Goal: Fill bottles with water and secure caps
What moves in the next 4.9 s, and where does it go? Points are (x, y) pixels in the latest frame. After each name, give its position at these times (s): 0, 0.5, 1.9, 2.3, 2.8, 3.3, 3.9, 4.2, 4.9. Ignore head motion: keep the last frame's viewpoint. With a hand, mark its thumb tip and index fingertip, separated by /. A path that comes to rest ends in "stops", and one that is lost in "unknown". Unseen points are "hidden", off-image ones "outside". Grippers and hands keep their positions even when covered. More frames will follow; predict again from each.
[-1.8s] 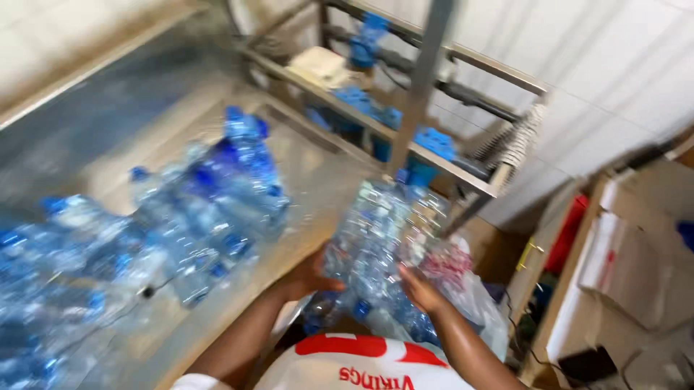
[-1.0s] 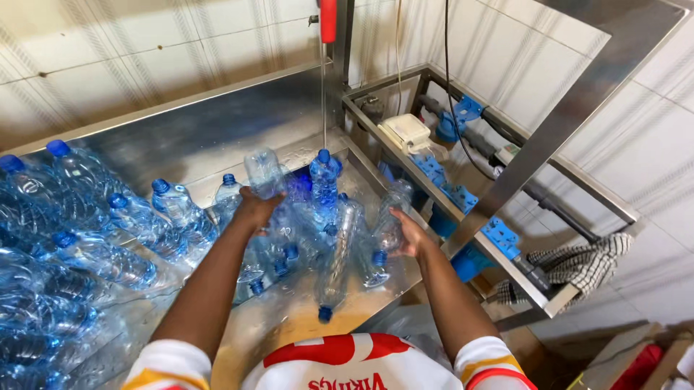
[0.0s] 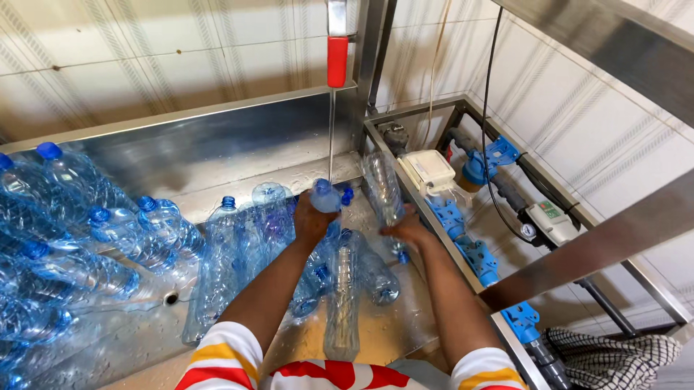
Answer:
clear blue plastic bottle: (324, 206) (283, 161) (107, 305) (143, 274) (137, 277) (148, 275) stops
clear blue plastic bottle: (385, 197) (354, 169) (329, 223) (335, 223) (329, 223) (335, 224) stops
left hand: (345, 212)/(314, 192) (298, 161)/(259, 134) (124, 296)/(57, 294) (155, 277)/(106, 270) (150, 288)/(85, 284) (189, 321)/(174, 327) (217, 346)/(186, 329) (226, 351)/(178, 329) (228, 355)/(179, 329)
right hand: (374, 228)/(404, 205) (363, 205)/(389, 182) (321, 228)/(333, 189) (327, 226)/(342, 187) (323, 235)/(339, 187) (325, 249)/(331, 236) (361, 190)/(357, 188) (351, 196)/(343, 190) (362, 196)/(359, 191)

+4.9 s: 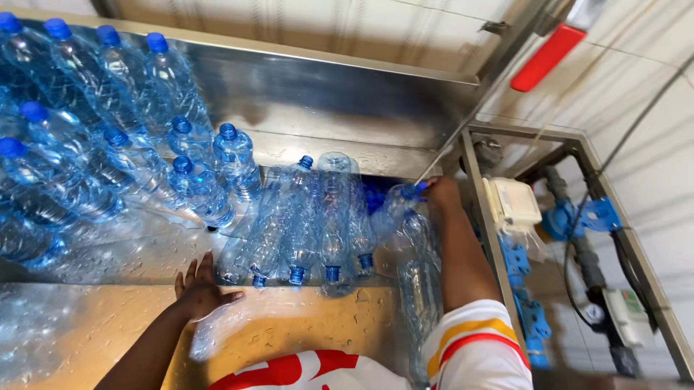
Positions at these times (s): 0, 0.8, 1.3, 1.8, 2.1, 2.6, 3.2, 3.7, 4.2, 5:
clear blue plastic bottle: (202, 192) (202, 192) (202, 192) (176, 218) (136, 259) (134, 266) (105, 257) (88, 242) (61, 192) (62, 160)
blue bottle cap: (423, 187) (360, 311) (230, 190) (216, 209) (207, 220) (190, 242) hidden hidden (37, 154) (27, 121)
left hand: (245, 294)/(210, 251) (234, 304)/(206, 257) (181, 275)/(163, 247) (140, 272)/(146, 257) (51, 250)/(123, 255) (62, 256)/(90, 258) outside/(7, 275) (76, 317)/(38, 332) (139, 260)/(112, 237) (179, 187)/(126, 170)
right hand: (423, 196)/(422, 190) (354, 326)/(361, 316) (201, 196)/(209, 198) (163, 197)/(172, 193) (138, 245)/(145, 242) (159, 247)/(180, 225) (169, 188)/(203, 223) (73, 172)/(93, 184) outside/(35, 182) (338, 331)/(345, 327)

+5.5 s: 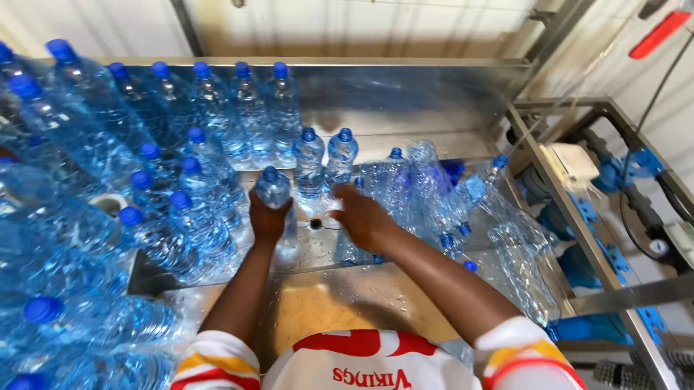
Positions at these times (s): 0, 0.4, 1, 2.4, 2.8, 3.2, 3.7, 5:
clear blue plastic bottle: (477, 190) (477, 190) (477, 190) (477, 190) (477, 190) (477, 190) (477, 190) (487, 180)
clear blue plastic bottle: (274, 200) (271, 216) (297, 227) (303, 242) (276, 213) (249, 188) (250, 173) (250, 173)
clear blue plastic bottle: (524, 273) (524, 273) (524, 273) (524, 273) (524, 273) (524, 273) (524, 273) (590, 254)
left hand: (294, 199)/(259, 188) (297, 218)/(266, 201) (256, 229)/(270, 240) (264, 239)/(273, 247) (281, 264)/(238, 246) (287, 225)/(271, 206) (284, 201)/(250, 194) (491, 192)/(472, 153)
right hand: (336, 204)/(339, 201) (265, 193)/(263, 181) (342, 205)/(338, 199) (356, 217)/(377, 219) (319, 155)/(325, 173) (235, 163)/(248, 152) (420, 235)/(426, 231) (581, 280)/(622, 250)

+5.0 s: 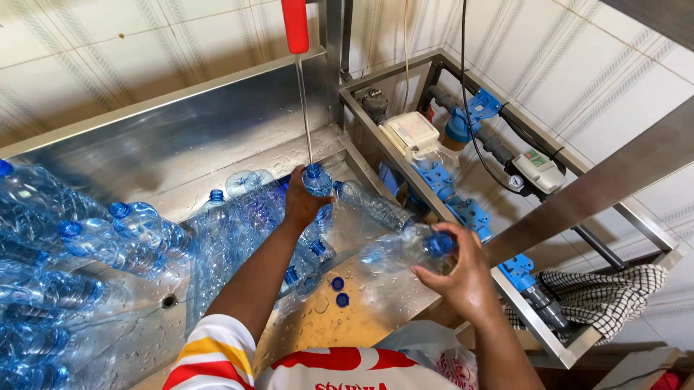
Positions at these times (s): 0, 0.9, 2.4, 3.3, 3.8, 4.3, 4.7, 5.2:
clear blue plastic bottle: (318, 193) (273, 164) outside outside outside outside outside outside
clear blue plastic bottle: (407, 249) (335, 194) (314, 193) stops
left hand: (334, 200)/(302, 165) (290, 164)/(253, 133) outside/(41, 382) outside/(165, 365) outside/(164, 358) outside/(179, 361) outside/(159, 360) outside/(159, 358)
right hand: (412, 276)/(441, 228) (319, 192)/(337, 163) (275, 252)/(286, 235) outside outside outside outside outside

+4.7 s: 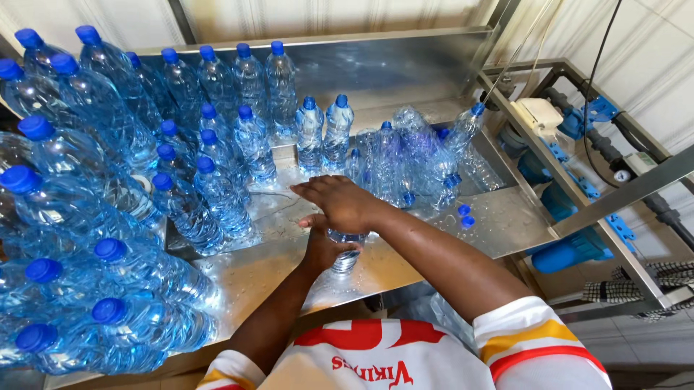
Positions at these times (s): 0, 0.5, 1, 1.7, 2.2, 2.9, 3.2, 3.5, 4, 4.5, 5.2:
clear blue plastic bottle: (346, 241) (348, 239) (347, 246) (348, 235) (335, 235) (470, 64) (486, 52) (480, 56) (341, 122) (337, 210) (352, 213)
blue bottle cap: (467, 221) (467, 221) (467, 221) (467, 221) (467, 221) (467, 221) (467, 221) (467, 221) (477, 210) (444, 203) (369, 189)
left hand: (363, 251)/(342, 215) (366, 263)/(342, 214) (363, 250)/(341, 214) (366, 258)/(336, 213) (365, 245)/(331, 214) (477, 97)/(437, 65) (493, 91)/(460, 68) (497, 92)/(457, 68) (384, 140)/(322, 122) (357, 228)/(318, 209) (361, 228)/(339, 215)
right hand: (297, 226)/(294, 192) (296, 222)/(298, 195) (298, 224)/(298, 197) (365, 177)/(344, 161) (459, 198)/(456, 188) (512, 190)/(508, 180) (495, 200)/(490, 189) (457, 232)/(466, 201) (468, 218)/(469, 209) (341, 173)/(322, 166) (386, 195)/(363, 178)

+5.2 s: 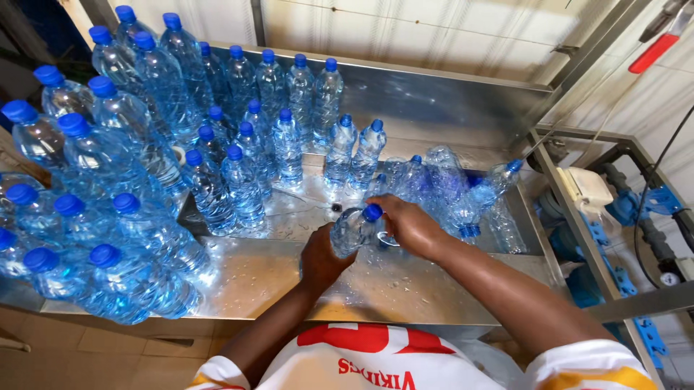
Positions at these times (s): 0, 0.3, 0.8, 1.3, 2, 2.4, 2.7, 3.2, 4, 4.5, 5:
clear blue plastic bottle: (351, 232) (360, 238) (348, 229) (323, 210) (294, 181) (285, 174) (281, 164) stops
clear blue plastic bottle: (339, 151) (339, 151) (339, 151) (339, 151) (339, 151) (339, 151) (339, 151) (342, 143) (333, 174) (336, 203) (339, 195)
blue bottle cap: (372, 212) hidden hidden hidden (289, 165) (285, 146) (278, 132) stops
blue bottle cap: (474, 263) (474, 263) (474, 263) (474, 263) (474, 263) (474, 263) (474, 263) (474, 263) (452, 182) hidden hidden
left hand: (356, 249)/(339, 230) (365, 253)/(351, 231) (359, 249)/(340, 222) (333, 226)/(313, 207) (319, 196)/(282, 180) (319, 202)/(309, 198) (318, 200)/(306, 190) (352, 169)/(320, 141) (336, 198)/(308, 187) (349, 219)/(322, 198) (291, 200)/(315, 214)
right hand: (389, 224)/(371, 200) (383, 231)/(371, 223) (364, 199)/(368, 197) (338, 179)/(353, 188) (281, 176)/(287, 165) (289, 156)/(283, 150) (325, 184)/(320, 168) (492, 291)/(496, 279) (440, 181)/(443, 173) (328, 193)/(326, 186) (368, 171)/(360, 166)

